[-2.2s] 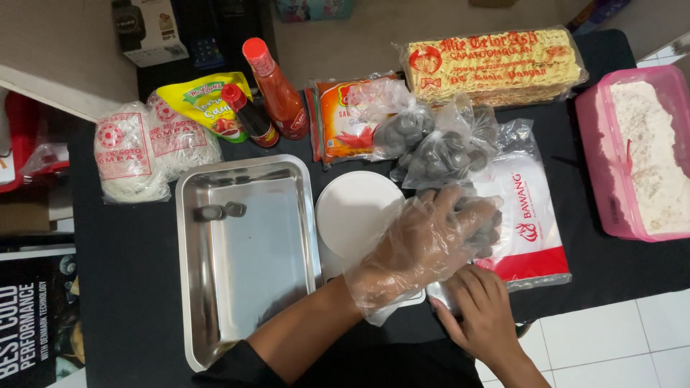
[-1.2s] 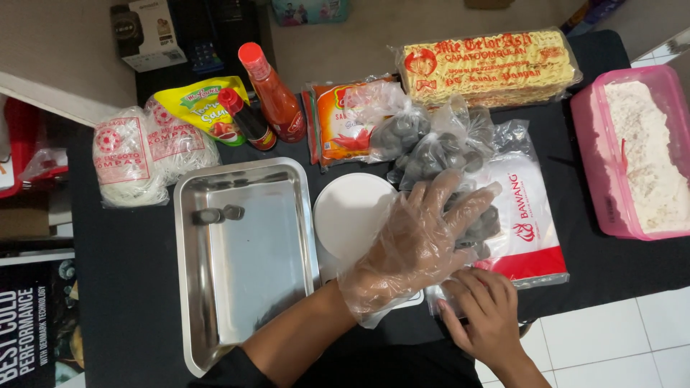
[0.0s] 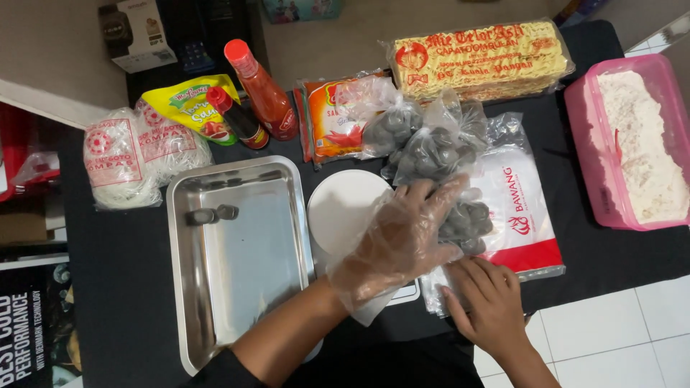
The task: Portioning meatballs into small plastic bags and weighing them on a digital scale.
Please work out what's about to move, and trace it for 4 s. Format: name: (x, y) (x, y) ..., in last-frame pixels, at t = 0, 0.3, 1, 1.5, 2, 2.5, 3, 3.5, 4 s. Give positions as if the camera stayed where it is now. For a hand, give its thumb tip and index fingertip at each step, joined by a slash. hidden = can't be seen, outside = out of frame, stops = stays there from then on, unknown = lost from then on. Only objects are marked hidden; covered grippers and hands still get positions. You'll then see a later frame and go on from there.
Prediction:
clear plastic bag of meatballs: (466, 222) (465, 226) (482, 244) (483, 242) (479, 242) (470, 221) (469, 234) (467, 231) (476, 206)
left hand: (460, 253)/(462, 172) (447, 236)/(463, 190) (481, 270)/(472, 234) (477, 264)/(463, 230) (486, 277)/(481, 221) (477, 255)/(475, 200) (480, 268)/(470, 205) (475, 264)/(471, 207) (477, 226)/(469, 163)
right hand: (444, 289)/(450, 267) (443, 287)/(446, 263) (448, 291)/(457, 286) (447, 293)/(455, 282) (439, 304)/(454, 277) (452, 300)/(454, 276) (451, 291)/(457, 286) (441, 289)/(464, 284) (438, 287)/(451, 266)

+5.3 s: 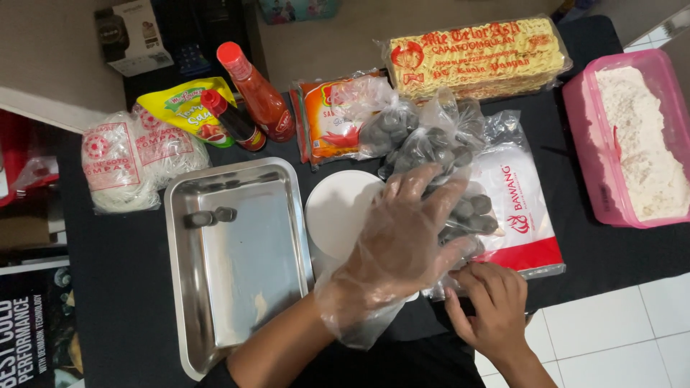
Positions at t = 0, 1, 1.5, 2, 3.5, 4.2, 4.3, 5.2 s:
clear plastic bag of meatballs: (469, 212) (443, 232) stops
clear plastic bag of meatballs: hidden (444, 263) (444, 263) (444, 263) (472, 285) (462, 286) (459, 281) (461, 279)
left hand: (474, 245)/(466, 173) (301, 256)/(280, 235) (303, 262)/(284, 234) (347, 262)/(332, 226) (448, 271)/(465, 258) (464, 302)/(436, 261) (460, 297)/(427, 262) (457, 295)/(445, 257)
right hand: (449, 286)/(457, 276) (459, 246)/(469, 231) (464, 251)/(472, 236) (486, 242)/(502, 218) (480, 305)/(500, 275) (473, 299)/(480, 262) (471, 293)/(475, 263) (467, 303)/(479, 276)

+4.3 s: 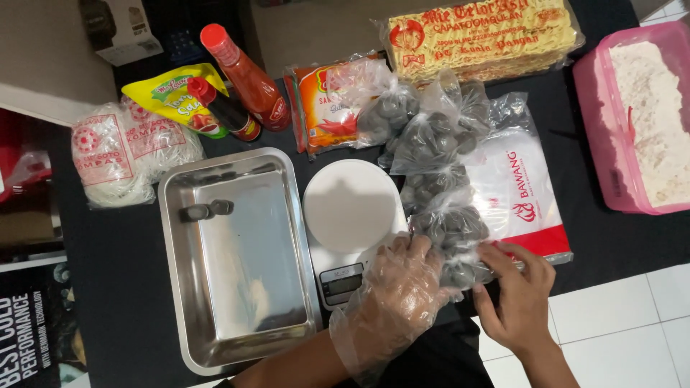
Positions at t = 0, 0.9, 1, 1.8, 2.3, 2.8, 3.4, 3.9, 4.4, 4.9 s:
clear plastic bag of meatballs: (431, 137) (431, 137) (431, 137) (431, 137) (431, 137) (428, 139) (383, 200) (368, 292) (343, 212) (301, 213)
left hand: (464, 288)/(430, 253) (461, 286)/(449, 247) (461, 277)/(444, 247) (467, 279)/(448, 239) (382, 249)/(362, 219) (334, 256)/(324, 232) (360, 278)/(336, 229) (312, 350)/(331, 321) (322, 231)/(303, 229) (252, 289)/(245, 214)
right hand: (476, 283)/(480, 252) (472, 293)/(484, 266) (470, 290)/(482, 264) (472, 288)/(484, 262) (480, 140)/(481, 129) (454, 99)/(452, 111) (475, 171)/(466, 178) (440, 350)/(416, 322) (409, 165)/(412, 210) (369, 167)/(360, 132)

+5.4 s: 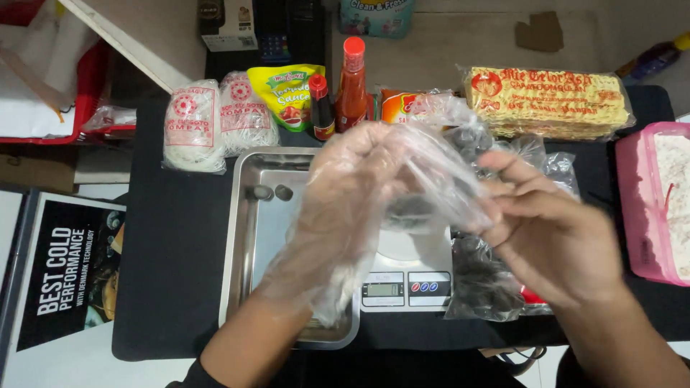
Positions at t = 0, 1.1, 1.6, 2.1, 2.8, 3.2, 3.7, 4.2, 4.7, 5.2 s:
clear plastic bag of meatballs: (429, 189) (422, 208) (451, 205) (451, 214) (453, 210) (463, 207) (431, 244) (414, 259) (412, 236) (383, 266)
small gray meatball: (284, 192) (284, 192) (295, 188) (310, 183) hidden hidden hidden hidden hidden hidden
left hand: (404, 145)/(420, 154) (415, 174)/(423, 167) (291, 188)/(292, 180) (322, 191)/(324, 169) (452, 239)/(447, 183) (464, 210)/(465, 206) (346, 183)/(311, 120) (416, 301)/(402, 244) (423, 270)/(403, 253) (363, 260)/(378, 264)
right hand: (503, 199)/(487, 168) (468, 179)/(449, 191) (507, 184)/(483, 181) (505, 199)/(477, 187) (504, 192)/(477, 179) (476, 260)/(481, 182) (430, 220)/(434, 219) (449, 225)/(427, 218) (440, 213)/(430, 203) (442, 322)/(415, 276)

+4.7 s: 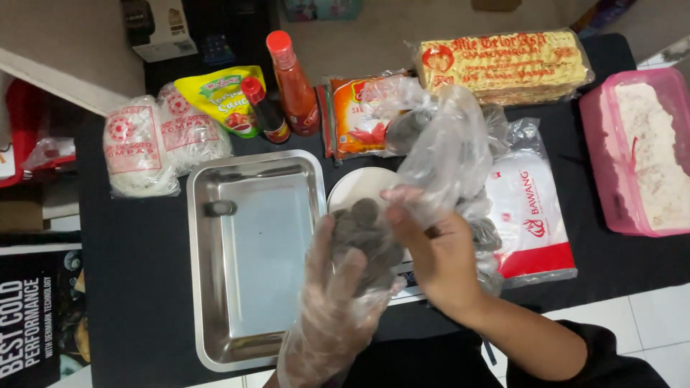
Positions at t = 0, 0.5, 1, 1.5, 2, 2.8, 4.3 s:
clear plastic bag of meatballs: (369, 239) (347, 272) (348, 277) (357, 285) (418, 293) (466, 146) (458, 149)
clear plastic bag of meatballs: (406, 127) (406, 127) (406, 127) (406, 127) (406, 127) (406, 127) (421, 112)
left hand: (388, 270)/(357, 261) (327, 268)/(347, 267) (326, 274)/(341, 260) (332, 262)/(349, 250) (387, 310)/(385, 241) (464, 173)/(441, 145) (425, 137)/(413, 105)
right hand: (395, 210)/(386, 198) (406, 329)/(376, 282) (425, 288)/(397, 278) (444, 356)/(396, 316) (422, 274)/(418, 249) (476, 154)/(487, 113) (444, 179)/(447, 136)

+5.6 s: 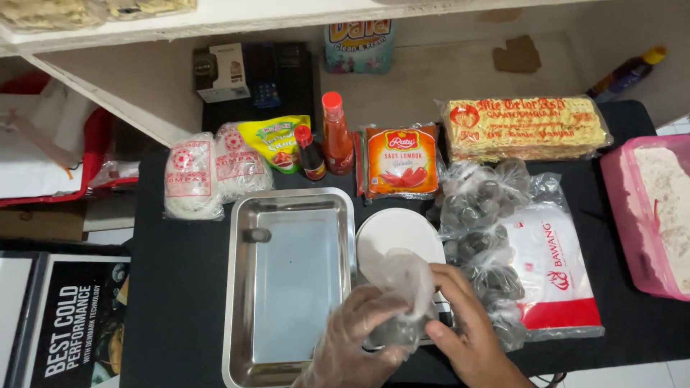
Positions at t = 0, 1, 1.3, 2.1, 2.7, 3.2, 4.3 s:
clear plastic bag of meatballs: (474, 199) (474, 199) (474, 199) (484, 197) (475, 152) (470, 180) (456, 179)
clear plastic bag of meatballs: (399, 313) (417, 327) (428, 327) (529, 370) (543, 360) (540, 362) (440, 317)
left hand: (403, 344)/(404, 305) (410, 370)/(400, 285) (421, 370)/(404, 315) (484, 238)/(478, 164) (474, 160)/(472, 134) (466, 192)/(460, 135) (435, 362)/(426, 303)
right hand: (429, 319)/(417, 275) (435, 336)/(451, 332) (468, 286)/(441, 276) (682, 376)/(678, 332) (683, 369)/(674, 360) outside/(635, 353) (476, 377)/(471, 358)

